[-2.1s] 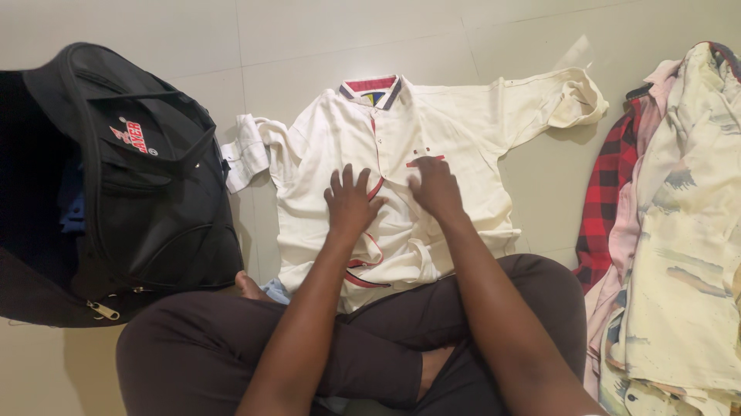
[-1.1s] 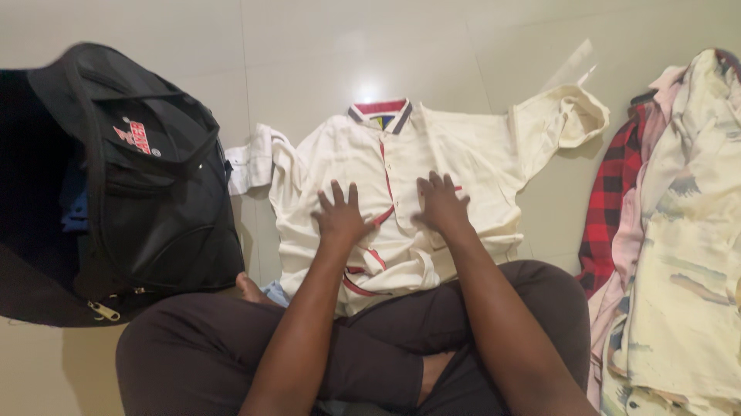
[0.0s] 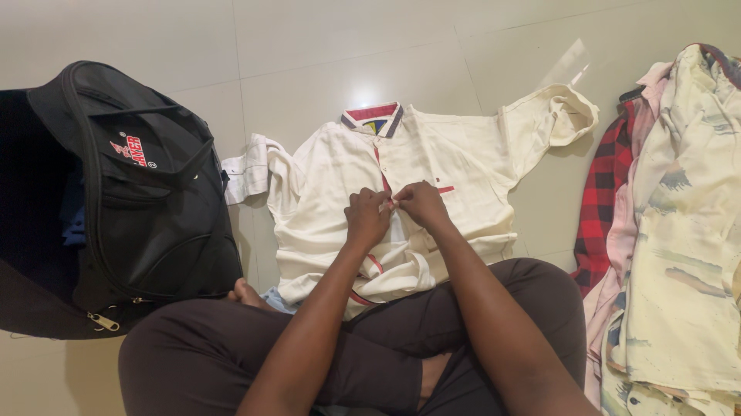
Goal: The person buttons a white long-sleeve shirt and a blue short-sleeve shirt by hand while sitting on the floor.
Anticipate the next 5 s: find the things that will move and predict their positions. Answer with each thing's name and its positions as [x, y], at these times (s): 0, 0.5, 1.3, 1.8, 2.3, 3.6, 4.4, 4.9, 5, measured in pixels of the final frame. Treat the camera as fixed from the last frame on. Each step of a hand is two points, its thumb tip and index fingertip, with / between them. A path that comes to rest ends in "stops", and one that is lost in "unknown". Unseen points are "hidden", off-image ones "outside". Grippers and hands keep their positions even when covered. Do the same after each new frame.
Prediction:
left hand: [392, 207]/[389, 194] [391, 207]/[387, 204] [392, 204]/[389, 204] [390, 203]/[387, 204] [388, 203]/[388, 202] [387, 205]/[387, 204] [392, 210]/[387, 206] [364, 197]/[369, 191] [363, 200]/[373, 191]
right hand: [397, 204]/[399, 199] [397, 203]/[399, 201] [397, 201]/[398, 202] [399, 199]/[398, 202] [399, 197]/[399, 198] [398, 199]/[399, 200] [394, 203]/[400, 204] [414, 192]/[421, 183] [408, 207]/[412, 188]

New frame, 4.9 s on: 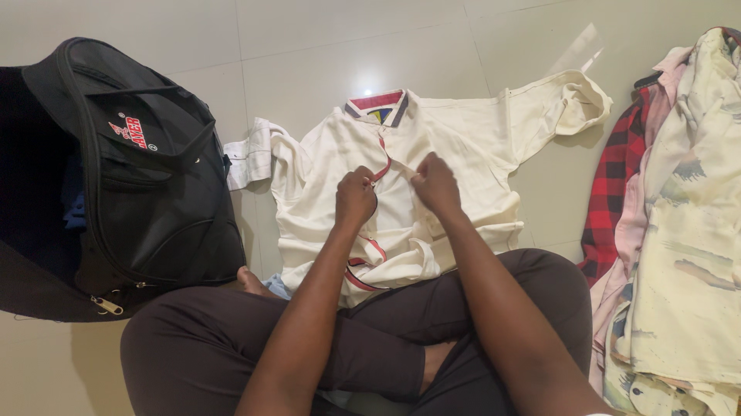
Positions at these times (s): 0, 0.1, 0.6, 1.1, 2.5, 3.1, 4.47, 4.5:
white long-sleeve shirt with red trim: [394, 196] [393, 196] [391, 201] [393, 205] stops
left hand: [365, 186]/[371, 180] [364, 189]/[374, 180] [380, 184]/[367, 160] [381, 188]/[354, 176] [393, 194]/[388, 181] [390, 187]/[388, 184] stops
right hand: [416, 181]/[423, 172] [410, 196]/[414, 177] [399, 180]/[410, 157] [409, 192]/[423, 172] [398, 181]/[399, 180] [393, 182]/[396, 178] [396, 183]/[395, 185] [395, 182]/[394, 184]

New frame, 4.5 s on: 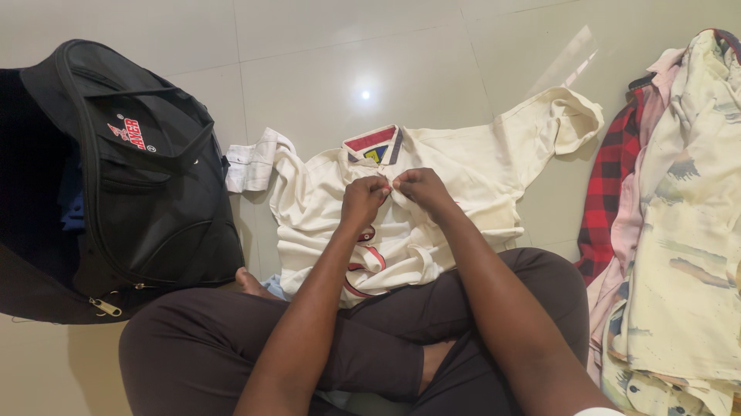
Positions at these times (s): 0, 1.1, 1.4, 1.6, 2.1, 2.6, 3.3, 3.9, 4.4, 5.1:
white long-sleeve shirt with red trim: [394, 211] [392, 215] [393, 211] [394, 214] [405, 213] [409, 267] [617, 352] outside [711, 231] [696, 205]
left hand: [387, 190]/[387, 189] [373, 190]/[374, 186] [358, 174]/[353, 162] [361, 153]/[348, 138] [367, 143]/[359, 148] outside outside outside/[687, 370] [309, 213]/[299, 187] [216, 215]/[113, 186]
right hand: [395, 184]/[394, 186] [402, 184]/[403, 184] [398, 186]/[403, 175] [407, 199]/[399, 185] [414, 187]/[413, 175] [491, 207]/[535, 174] [444, 220]/[462, 178] outside [646, 238]/[699, 218] [342, 160]/[334, 153]

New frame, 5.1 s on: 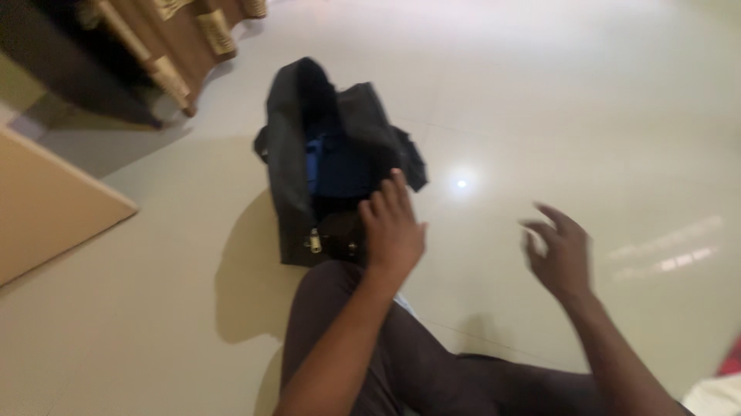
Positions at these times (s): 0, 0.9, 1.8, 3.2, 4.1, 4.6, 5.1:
blue short-sleeve shirt: [336, 168] [320, 135] [528, 299] [580, 290] [650, 213] [534, 233] [525, 222]
black duffel bag: [336, 168] [334, 163] [332, 159] [318, 158] stops
left hand: [426, 224]/[392, 173] [427, 213]/[413, 184] [428, 214]/[417, 194] [574, 302]/[570, 282] outside [549, 187]/[516, 153] [458, 243]/[430, 221]
right hand: [529, 234]/[527, 226] [340, 150]/[329, 131] [520, 333]/[517, 326] [574, 283]/[583, 267] [571, 284]/[563, 261] [555, 269]/[534, 270] [565, 283]/[556, 280]

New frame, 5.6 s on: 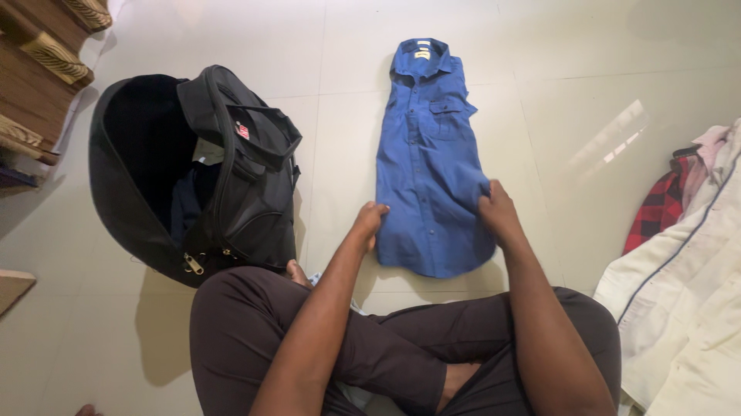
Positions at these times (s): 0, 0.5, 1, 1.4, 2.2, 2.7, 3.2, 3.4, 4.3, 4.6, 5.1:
blue short-sleeve shirt: [431, 165] [436, 170] [419, 168] [413, 165] [420, 169] [416, 162] [421, 164] [419, 163] [431, 186] [431, 183] [434, 201]
left hand: [386, 208]/[388, 208] [395, 220]/[396, 218] [391, 202]/[381, 195] [414, 213]/[401, 207] [412, 215]/[399, 213] [410, 191]/[424, 197] [408, 201]/[425, 203] [408, 199]/[426, 200] [396, 210]/[400, 212] [404, 213]/[408, 208] [384, 208]/[373, 213]
right hand: [483, 199]/[482, 187] [495, 216]/[493, 193] [447, 241]/[424, 240] [426, 247]/[419, 240] [438, 227]/[443, 215] [444, 207]/[440, 202] [446, 215]/[436, 195] [444, 215]/[434, 197] [488, 243]/[490, 230] [461, 216]/[476, 198] [474, 217]/[490, 207]

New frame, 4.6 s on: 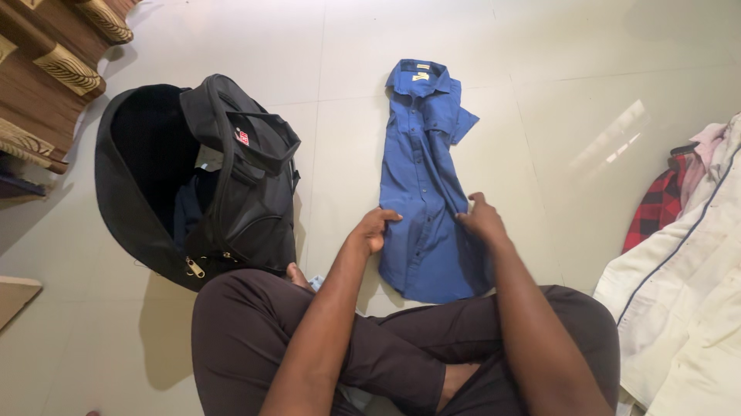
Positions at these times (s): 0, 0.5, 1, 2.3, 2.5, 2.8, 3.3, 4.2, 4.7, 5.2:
blue short-sleeve shirt: [426, 185] [430, 202] [420, 223] [419, 245] [422, 259] [418, 258] [463, 221] [448, 180] stops
left hand: [400, 214]/[404, 210] [381, 210]/[370, 216] [402, 238]/[382, 241] [398, 188]/[407, 187] [393, 221]/[410, 210] [376, 213]/[387, 216] [392, 142]/[390, 130] [378, 215]/[358, 212] [429, 240]/[410, 207] [422, 239]/[407, 206]
right hand: [457, 216]/[472, 199] [470, 217]/[485, 207] [459, 243]/[455, 232] [414, 293]/[410, 281] [406, 274]/[399, 250] [460, 288]/[444, 260] [560, 172]/[569, 184] [510, 229]/[514, 220] [464, 241]/[479, 230] [467, 238]/[480, 230]

